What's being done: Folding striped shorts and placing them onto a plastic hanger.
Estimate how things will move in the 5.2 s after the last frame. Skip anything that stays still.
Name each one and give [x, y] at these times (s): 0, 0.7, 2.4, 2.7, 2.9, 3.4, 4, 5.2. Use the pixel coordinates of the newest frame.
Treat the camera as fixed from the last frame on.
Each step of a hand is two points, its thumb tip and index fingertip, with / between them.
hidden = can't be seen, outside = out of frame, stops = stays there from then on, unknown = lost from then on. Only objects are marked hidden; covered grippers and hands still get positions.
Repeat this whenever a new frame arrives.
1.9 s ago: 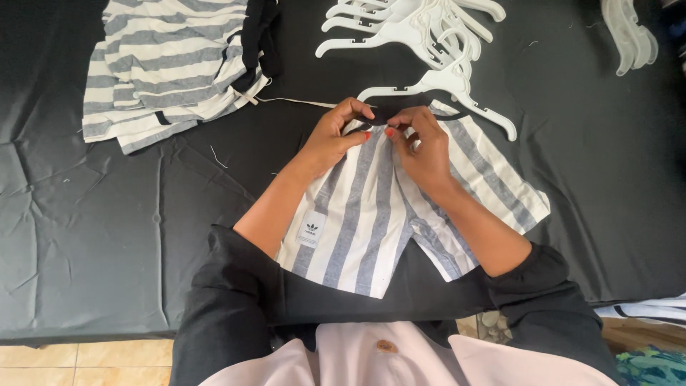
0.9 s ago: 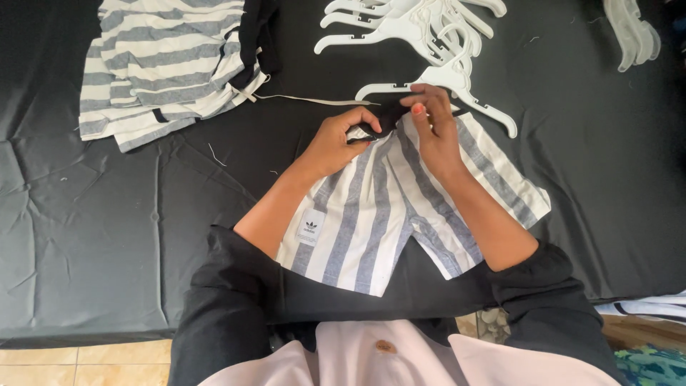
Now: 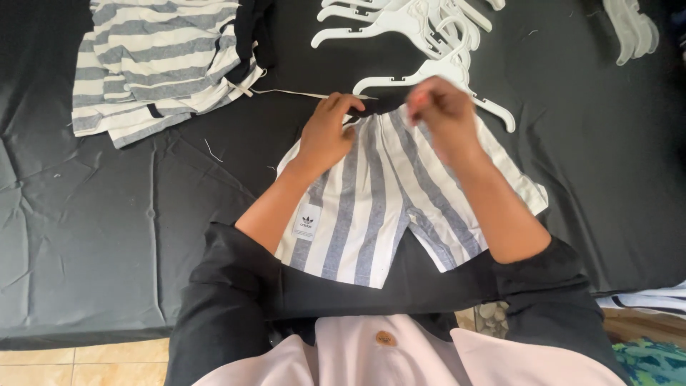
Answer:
clear plastic hanger: [627, 25] [627, 25] [617, 17] outside [569, 15] [562, 18] [564, 19] [575, 30]
clear plastic hanger: hidden hidden hidden hidden [580, 9] [575, 13] [571, 12] [556, 29]
bunch of clear plastic hangers: [644, 29] [644, 29] [644, 29] outside [613, 2] [607, 2] outside outside
left hand: [351, 131]/[361, 110] [361, 112]/[348, 86] [324, 114]/[330, 101] [326, 112]/[332, 100] [326, 114]/[331, 101] [325, 112]/[330, 100] [323, 112]/[328, 100] [322, 117]/[325, 103]
right hand: [413, 93]/[411, 103] [372, 115]/[381, 114] [617, 62]/[627, 48] [593, 82]/[602, 75] [598, 94]/[603, 88] [572, 72]/[582, 64] [588, 79]/[583, 67] [587, 71]/[592, 65]

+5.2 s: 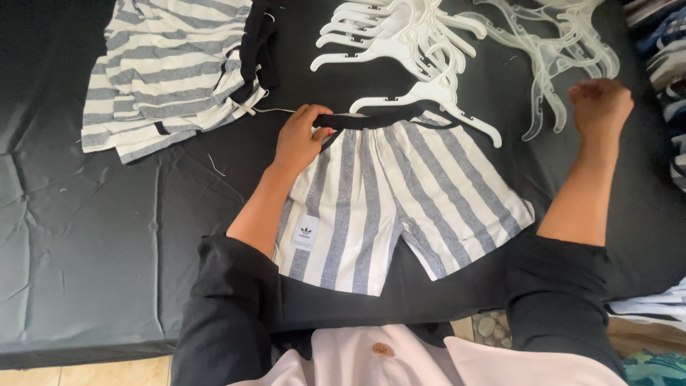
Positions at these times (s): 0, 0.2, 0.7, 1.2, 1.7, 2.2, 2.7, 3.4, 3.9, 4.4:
grey and white striped shorts: [392, 194] [393, 194] [394, 195] [394, 195] [390, 196] [390, 207] [391, 214] [390, 213] stops
clear plastic hanger: [560, 51] [560, 51] [565, 50] [590, 51] [611, 16] [568, 21] [557, 34] [447, 88] [438, 84] [437, 83]
left hand: [326, 129]/[330, 116] [326, 130]/[330, 117] [327, 131]/[332, 118] [328, 128]/[333, 119] [327, 133]/[331, 127] [354, 160]/[361, 162] [359, 193]/[369, 195] [352, 183]/[366, 185] [342, 174]/[354, 171] [342, 159]/[363, 158]
right hand: [573, 90]/[578, 85] [562, 90]/[566, 89] [548, 63]/[580, 79] [589, 69]/[600, 67] [586, 36]/[608, 23] [543, 42]/[564, 44] [536, 54]/[570, 32] [459, 90]/[479, 79] [447, 92]/[463, 71] [445, 94]/[461, 77]

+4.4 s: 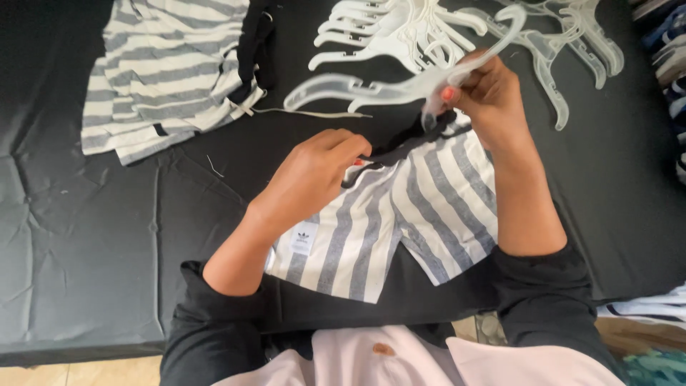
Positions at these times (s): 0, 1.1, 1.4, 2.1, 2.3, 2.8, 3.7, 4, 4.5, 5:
grey and white striped shorts: [390, 207] [387, 201] [382, 187] [381, 184] [384, 187] [385, 191] [379, 190] [379, 191] [376, 182] [365, 176]
clear plastic hanger: [434, 83] [442, 101] [469, 85] [469, 99] [467, 106] [422, 122] [404, 119] [399, 117] [382, 99] [358, 85]
left hand: [341, 159]/[362, 158] [322, 144]/[326, 146] [303, 138]/[309, 144] [296, 138]/[302, 144] [303, 139]/[308, 143] [322, 140]/[330, 140] [338, 140]/[341, 137] [342, 141]/[347, 131] [332, 128]/[335, 99] [311, 117]/[311, 91]
right hand: [443, 93]/[458, 76] [454, 107]/[464, 86] [483, 91]/[504, 75] [486, 102]/[501, 86] [482, 116]/[487, 93] [446, 126]/[443, 110] [407, 128]/[424, 120] [406, 124]/[421, 107] [460, 89]/[454, 64] [431, 130]/[428, 92]

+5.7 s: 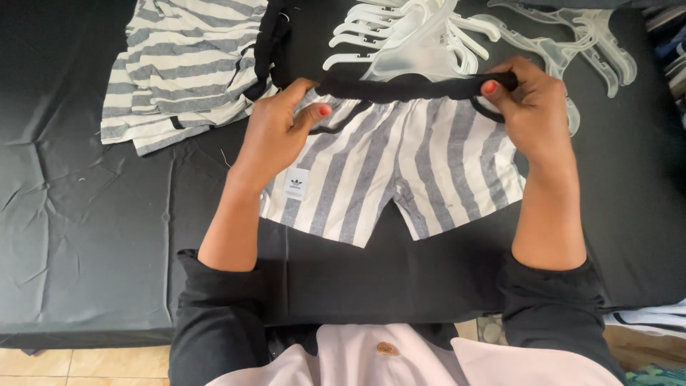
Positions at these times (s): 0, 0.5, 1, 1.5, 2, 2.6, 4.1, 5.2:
grey and white striped shorts: [397, 159] [392, 160] [401, 154] [395, 154] [387, 145] [396, 134] [385, 116] [387, 117]
clear plastic hanger: [413, 59] [423, 67] [442, 53] [440, 56] [412, 38] [451, 40] [411, 44] [416, 46]
left hand: [326, 107]/[323, 93] [324, 100]/[326, 99] [325, 106]/[307, 122] [320, 99]/[321, 102] [296, 82]/[288, 102] [311, 122]/[306, 89] [374, 155]/[392, 160] [403, 178]/[405, 190]
right hand: [484, 80]/[489, 85] [458, 100]/[468, 89] [479, 82]/[497, 76] [471, 89]/[486, 78] [474, 98]/[496, 68] [481, 74]/[499, 69] [453, 81]/[454, 67] [460, 79]/[463, 66]

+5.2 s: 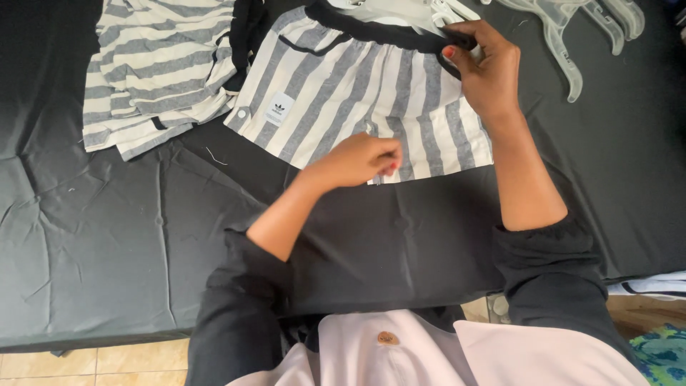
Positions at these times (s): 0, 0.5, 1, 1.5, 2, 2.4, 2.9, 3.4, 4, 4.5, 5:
grey and white striped shorts: [370, 96] [366, 96] [366, 98] [373, 102] [376, 123] [355, 98] [360, 95] [367, 116] [372, 118] [403, 92] [433, 65]
clear plastic hanger: [394, 11] [389, 11] [393, 8] [401, 7] [409, 15] outside outside outside [395, 12] outside hidden
left hand: [391, 162]/[395, 174] [399, 249]/[418, 222] [392, 197]/[395, 210] [308, 95]/[284, 53] [302, 73]/[288, 90] [220, 46]/[223, 69] [210, 44]/[216, 68] [258, 58]/[257, 78] [278, 65]/[278, 81] [292, 119]/[275, 85] [265, 92]/[233, 105]
right hand: [447, 45]/[450, 30] [447, 45]/[447, 29] [447, 42]/[449, 27] [455, 44]/[459, 28] [468, 51]/[471, 28] [480, 59]/[493, 2] [499, 47]/[513, 5] [458, 55]/outside [441, 59]/[464, 34] [522, 11]/outside outside

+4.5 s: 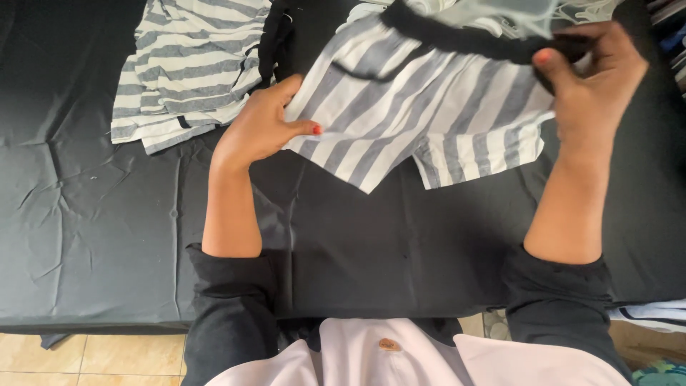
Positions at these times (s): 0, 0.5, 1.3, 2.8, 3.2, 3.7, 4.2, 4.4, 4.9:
grey and white striped shorts: [423, 107] [452, 85] [456, 83] [455, 80] [486, 93] [570, 148] [613, 200] [655, 223] [681, 301]
clear plastic hanger: [504, 13] hidden hidden hidden [638, 50] outside outside outside outside
left hand: [322, 123]/[310, 92] [298, 99]/[271, 107] [304, 97]/[303, 75] [301, 77]/[303, 66] [327, 89]/[329, 77] [396, 110]/[400, 94] [470, 131]/[471, 129] [480, 156]/[480, 155] [554, 246]/[543, 249]
right hand: [531, 46]/[562, 34] [592, 28]/[623, 20] [612, 22]/[637, 20] [600, 51]/[613, 45] [612, 111]/[649, 85] outside outside outside outside

